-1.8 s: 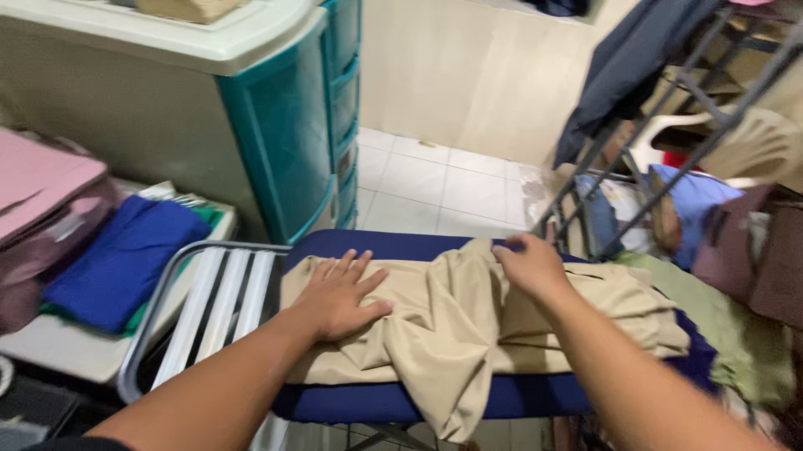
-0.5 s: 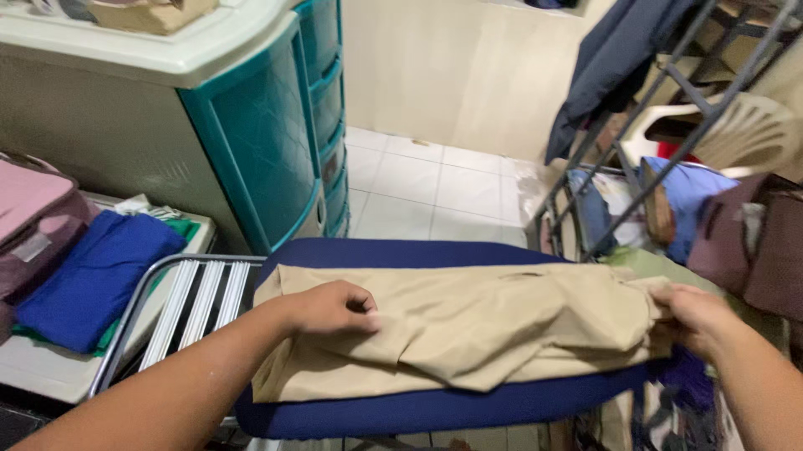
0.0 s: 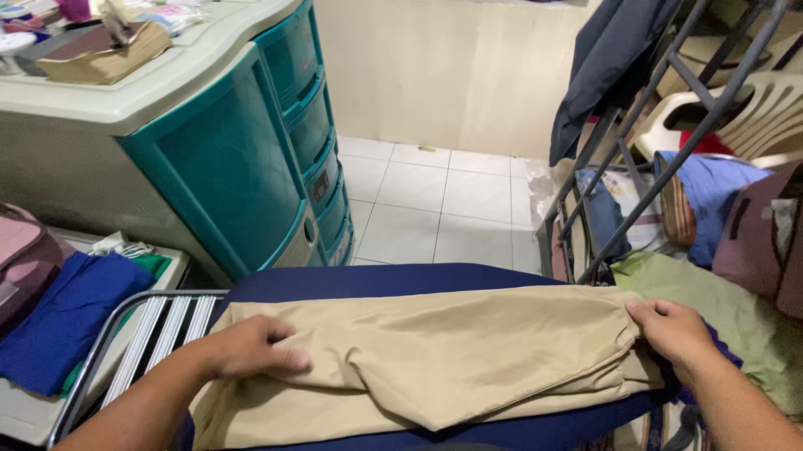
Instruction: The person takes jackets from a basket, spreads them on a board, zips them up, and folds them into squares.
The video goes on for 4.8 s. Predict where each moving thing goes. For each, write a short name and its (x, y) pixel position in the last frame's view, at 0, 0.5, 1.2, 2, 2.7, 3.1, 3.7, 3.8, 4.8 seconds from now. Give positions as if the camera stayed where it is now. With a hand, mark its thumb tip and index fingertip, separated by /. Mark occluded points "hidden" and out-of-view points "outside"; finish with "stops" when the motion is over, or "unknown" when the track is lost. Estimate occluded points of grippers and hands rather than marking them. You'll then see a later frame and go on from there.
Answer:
beige zip-up jacket: (433, 360) (432, 358) (438, 348) (462, 348) (391, 355) (360, 352) (368, 353) (366, 351) (358, 351)
left hand: (304, 358)/(294, 357) (410, 362)/(412, 342) (350, 307)/(341, 311) (310, 325)/(300, 320) (294, 291)/(361, 290) (299, 333)/(300, 330) (280, 308)/(284, 317) (272, 308)/(278, 317) (305, 345)/(266, 314)
right hand: (632, 306)/(628, 315) (613, 315)/(633, 337) (642, 279)/(643, 299) (654, 271)/(653, 296) (394, 259)/(393, 266) (451, 423)/(430, 337) (472, 393)/(469, 398) (466, 413)/(468, 406) (410, 400)/(443, 312)

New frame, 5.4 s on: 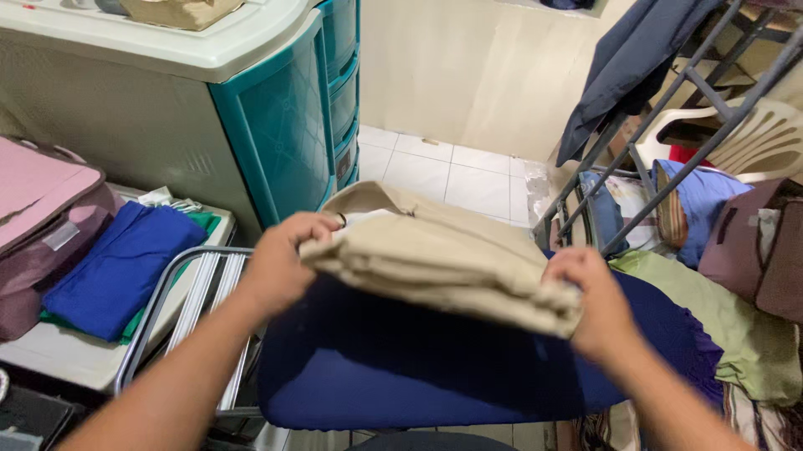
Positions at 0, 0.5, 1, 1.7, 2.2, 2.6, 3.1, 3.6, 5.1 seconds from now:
beige zip-up jacket: (439, 257) (413, 311) (444, 315) (472, 315) (467, 310) (486, 317) outside hidden hidden
left hand: (316, 267)/(328, 244) (301, 266)/(275, 277) (366, 326)/(345, 353) (511, 409)/(452, 403) (504, 418)/(493, 425) (392, 303)/(378, 324) outside unknown
right hand: (548, 301)/(547, 277) (498, 290)/(502, 273) (498, 290)/(502, 290) (525, 321)/(528, 307) (526, 313)/(521, 302) (435, 270)/(435, 269) (330, 350)/(315, 402) outside unknown

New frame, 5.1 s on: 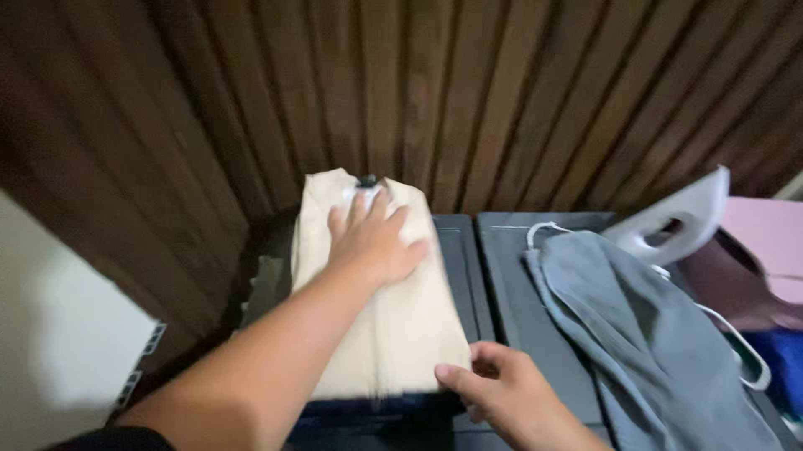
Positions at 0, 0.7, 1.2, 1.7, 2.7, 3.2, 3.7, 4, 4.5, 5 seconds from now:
beige zip-up jacket: (376, 301) (378, 306) (393, 305) outside hidden hidden hidden hidden hidden hidden
left hand: (432, 239)/(410, 202) (424, 246)/(406, 203) (463, 347)/(441, 274) outside unknown
right hand: (440, 363)/(450, 375) (449, 362)/(463, 348) outside/(513, 409) outside unknown

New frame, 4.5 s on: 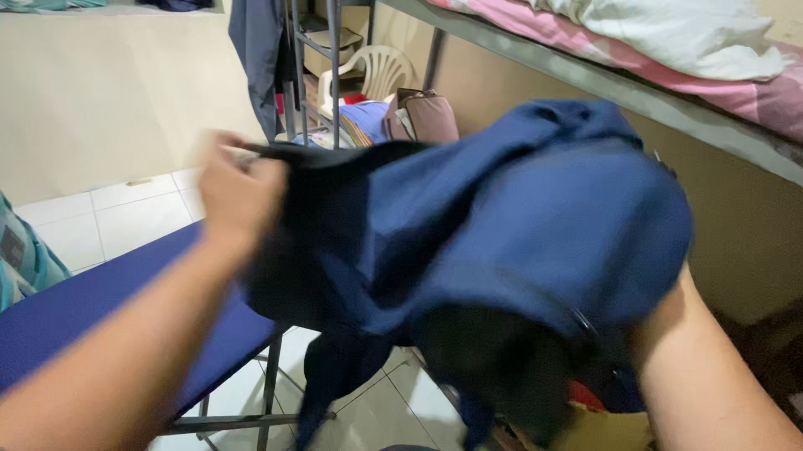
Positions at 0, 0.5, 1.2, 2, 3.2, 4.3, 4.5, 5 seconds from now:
navy blue bomber jacket: (477, 251) (500, 243) (428, 274) (467, 270) (429, 263) (396, 289) (339, 326) (304, 342)
left hand: (267, 164)/(246, 152) (437, 280)/(444, 264) (353, 171)/(359, 173) (443, 279)/(428, 242) (342, 261)/(333, 234) (251, 260)/(256, 265) (244, 309)/(246, 273) (66, 370)/(52, 361)
right hand: (594, 178)/(555, 175) (660, 134)/(620, 114) (520, 233)/(538, 233) (518, 166)/(511, 151) (497, 123)/(479, 117) (528, 207)/(480, 186) (448, 268)/(406, 244) (458, 242)/(433, 234)

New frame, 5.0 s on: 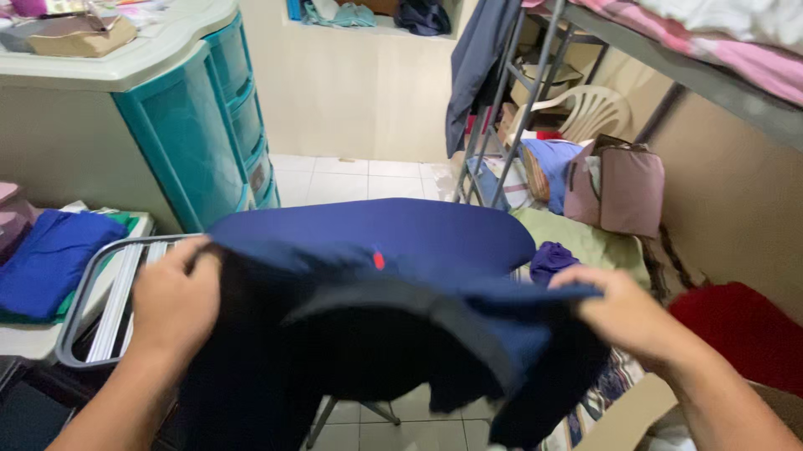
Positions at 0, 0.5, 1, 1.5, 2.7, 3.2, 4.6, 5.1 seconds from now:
navy blue bomber jacket: (383, 326) (384, 275) (357, 251) (352, 270) (366, 305) (359, 312) (333, 314) (330, 324)
left hand: (224, 250)/(222, 241) (252, 143)/(249, 148) (332, 278)/(305, 269) (372, 277)/(363, 250) (374, 434)/(347, 389) (403, 358)/(398, 384) (375, 322)/(351, 290) (359, 378)/(360, 359)
right hand: (581, 313)/(555, 290) (526, 144)/(530, 147) (442, 271)/(450, 245) (422, 367)/(436, 371) (458, 353)/(451, 339) (424, 361)/(444, 307) (391, 392)/(401, 363) (419, 326)/(409, 324)

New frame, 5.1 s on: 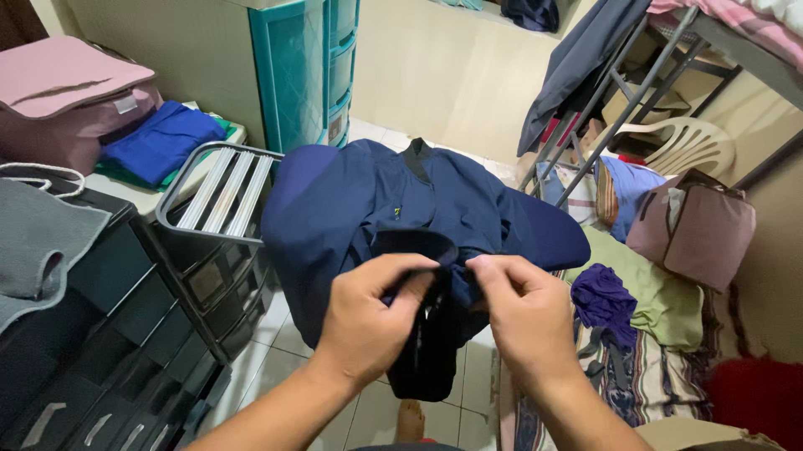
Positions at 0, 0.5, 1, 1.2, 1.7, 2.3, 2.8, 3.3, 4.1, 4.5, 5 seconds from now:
navy blue bomber jacket: (408, 238) (415, 234) (410, 239) (409, 240) (414, 229) (416, 223) (416, 225) (403, 239) (381, 251) (386, 251) (392, 248)
left hand: (428, 283)/(432, 269) (436, 270)/(425, 262) (380, 204)/(382, 200) (364, 167)/(364, 166) (422, 259)/(418, 250) (425, 271)/(420, 267) (427, 267)/(428, 262) (399, 321)/(406, 311) (350, 343)/(347, 340) (342, 343)/(360, 368) (363, 371)/(375, 389)
right hand: (483, 266)/(472, 264) (461, 284)/(466, 254) (456, 272)/(470, 257) (454, 266)/(453, 252) (457, 255)/(441, 266) (449, 264)/(452, 276) (445, 271)/(454, 279) (425, 290)/(424, 307) (373, 312)/(376, 323) (359, 360)/(367, 358) (378, 376)/(371, 371)

